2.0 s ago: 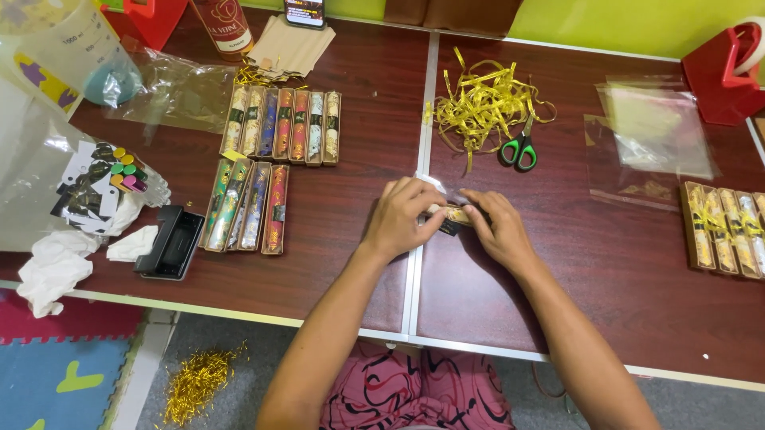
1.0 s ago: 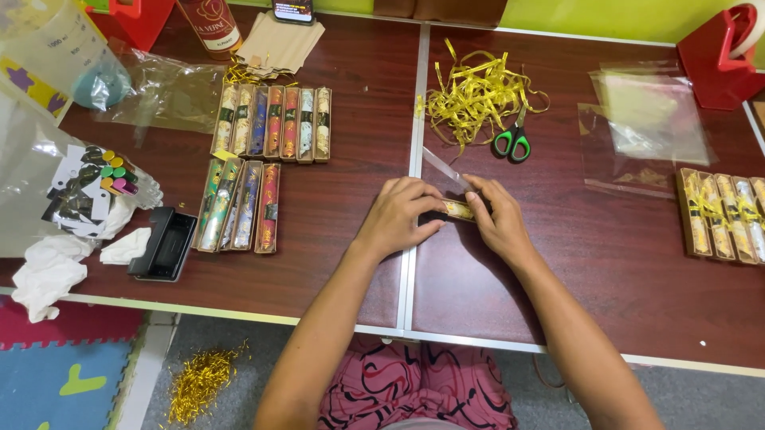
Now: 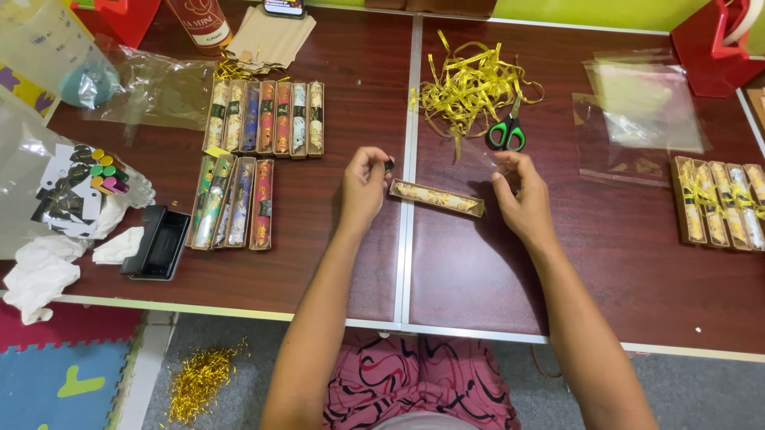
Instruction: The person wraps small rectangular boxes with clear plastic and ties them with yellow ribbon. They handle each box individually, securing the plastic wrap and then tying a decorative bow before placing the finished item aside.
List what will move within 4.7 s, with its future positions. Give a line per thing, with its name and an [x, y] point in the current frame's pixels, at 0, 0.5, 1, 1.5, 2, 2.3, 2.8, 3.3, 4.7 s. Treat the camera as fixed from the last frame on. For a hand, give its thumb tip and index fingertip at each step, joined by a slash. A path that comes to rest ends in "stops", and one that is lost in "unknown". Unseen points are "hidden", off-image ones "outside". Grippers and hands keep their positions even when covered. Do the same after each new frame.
small cardboard box with cream and gold roll: [436, 198] [434, 198] [433, 200] [434, 204] [434, 196] [435, 197] [445, 200] [450, 198] [452, 196]
small black label: [388, 165] [391, 187] [392, 193] [393, 195] [389, 192] [390, 193] [415, 192] [440, 192] hidden
clear plastic cover strip: [483, 161] [436, 202] [434, 206] [434, 208] [435, 206] [436, 205] [464, 156] [461, 159] [450, 158]
left hand: [379, 163]/[387, 161] [407, 187]/[408, 187] [412, 198]/[415, 191] [412, 208]/[417, 195] [405, 205]/[409, 182] [406, 207]/[408, 186] [426, 191]/[435, 190] [445, 200]/[445, 187] [443, 200]/[449, 195]
right hand: [495, 176]/[496, 155] [456, 204]/[457, 196] [457, 211]/[455, 199] [457, 214]/[455, 202] [461, 206]/[459, 194] [459, 206]/[456, 194] [493, 167]/[482, 160] [489, 171]/[479, 164] [476, 177]/[466, 163]

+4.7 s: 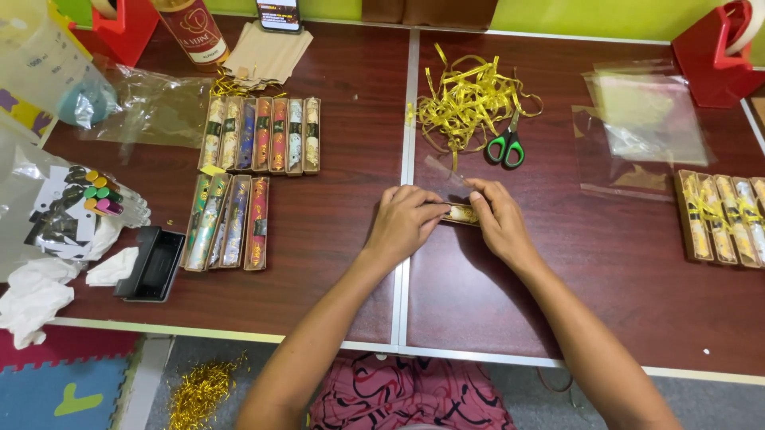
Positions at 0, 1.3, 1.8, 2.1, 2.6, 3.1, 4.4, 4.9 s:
small cardboard box with cream and gold roll: [451, 213] [439, 211] [438, 210] [439, 209] [436, 198] [441, 197] [446, 206] [442, 200]
clear plastic cover strip: [448, 174] [438, 193] [440, 192] [439, 194] [437, 190] [439, 188] [447, 199] [441, 193]
left hand: [441, 217]/[447, 212] [418, 194]/[405, 171] [422, 199]/[416, 175] [415, 192]/[417, 179] [339, 17]/outside outside [433, 188]/[433, 175] [389, 115]/[394, 117]
right hand: [475, 194]/[465, 180] [465, 211]/[462, 190] [468, 209]/[465, 190] [465, 211]/[464, 192] [467, 207]/[466, 189] [471, 208]/[471, 185] [466, 218]/[463, 197] [467, 211]/[463, 192]

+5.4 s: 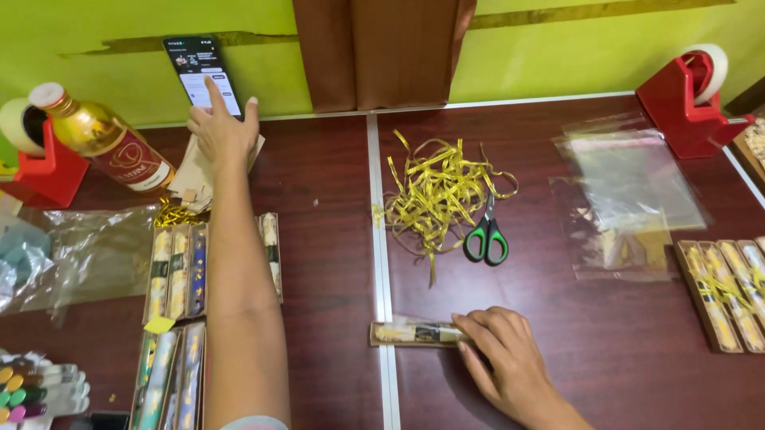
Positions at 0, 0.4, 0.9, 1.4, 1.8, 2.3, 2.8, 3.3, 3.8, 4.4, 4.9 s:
small cardboard box with cream and gold roll: [423, 334] [416, 331] [418, 352] [431, 345] [429, 345] [429, 346] [426, 348] [417, 345] stops
small black label: [427, 333] [420, 329] [419, 350] [424, 343] [419, 342] [420, 341] [421, 347] [416, 345] stops
clear plastic cover strip: [420, 322] [423, 317] [425, 315] [439, 302] [426, 306] [425, 308] [421, 310] [408, 332] [415, 338] stops
left hand: [252, 99]/[204, 77] [244, 107]/[239, 121] [369, 319]/[383, 301] [422, 347]/[425, 337] [417, 349]/[416, 338] [417, 352]/[417, 338] [410, 346]/[409, 328] [364, 326]/[361, 296] [375, 342]/[380, 324] [380, 354]/[384, 336] [376, 355]/[379, 337]
right hand: [462, 345]/[458, 319] [459, 331]/[456, 306] [465, 329]/[456, 306] [462, 319]/[457, 296] [455, 329]/[450, 305] [456, 329]/[450, 306] [458, 329]/[452, 306] [449, 347]/[446, 326] [443, 353]/[438, 333] stops

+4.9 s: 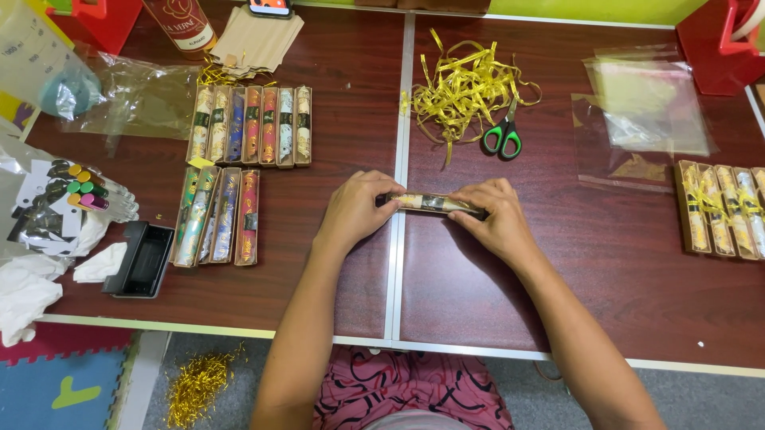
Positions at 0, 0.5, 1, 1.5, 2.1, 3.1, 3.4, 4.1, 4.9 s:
left hand: [396, 206]/[401, 193] [398, 209]/[403, 195] [397, 208]/[402, 196] [411, 211]/[413, 194] [413, 206]/[413, 192] [413, 206]/[412, 195] [415, 206]/[412, 195] [430, 209]/[435, 208] [428, 216]/[432, 209]
right hand: [452, 217]/[451, 198] [452, 216]/[450, 196] [452, 215]/[450, 197] [453, 213]/[452, 197] [452, 210]/[451, 195] [452, 214]/[450, 202] [458, 214]/[456, 201] [488, 207]/[484, 193] [477, 217]/[476, 195]

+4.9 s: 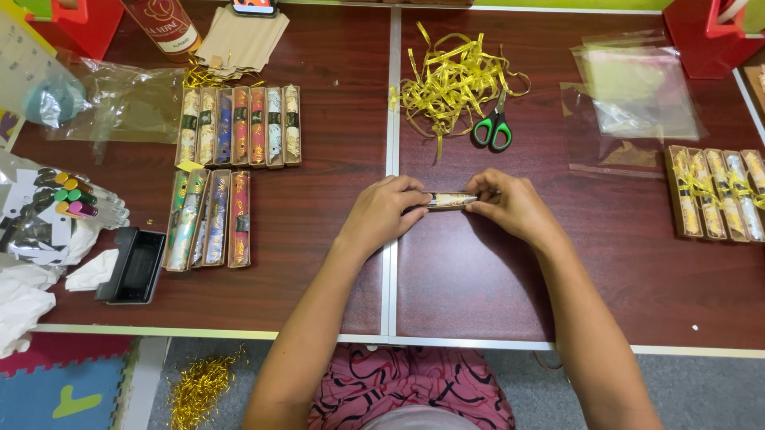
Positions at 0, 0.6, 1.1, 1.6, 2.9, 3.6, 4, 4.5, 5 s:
left hand: [423, 211]/[426, 204] [424, 210]/[426, 206] [424, 210]/[425, 207] [420, 212]/[428, 195] [388, 217]/[391, 193] [428, 209]/[430, 204] [427, 210]/[431, 202] [429, 217]/[433, 202] [432, 210]/[439, 198]
right hand: [472, 211]/[470, 189] [479, 203]/[474, 185] [480, 202]/[474, 193] [448, 210]/[447, 202] [443, 211]/[443, 208] [497, 173]/[495, 168] [446, 216]/[442, 202] stops

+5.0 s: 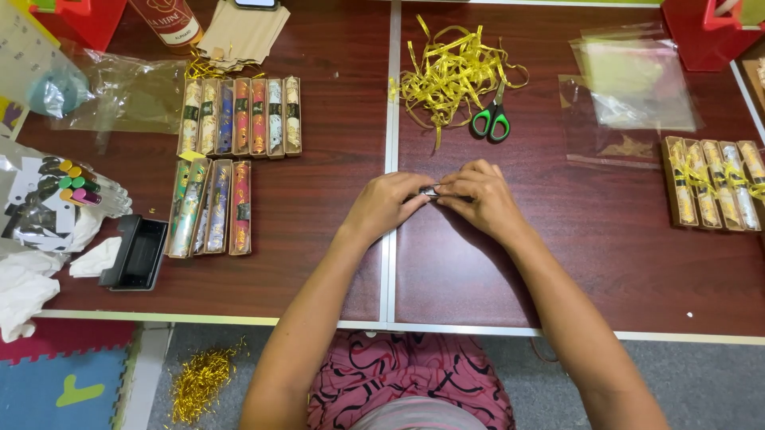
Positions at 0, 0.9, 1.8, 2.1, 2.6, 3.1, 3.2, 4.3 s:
left hand: [429, 198]/[435, 186] [424, 200]/[427, 197] [399, 211]/[404, 173] [423, 207]/[430, 185] [424, 203]/[429, 198] stops
right hand: [441, 201]/[441, 193] [457, 197]/[454, 187] [443, 201]/[443, 196] [442, 202]/[442, 196] [494, 156]/[493, 152] [440, 203]/[440, 193] stops

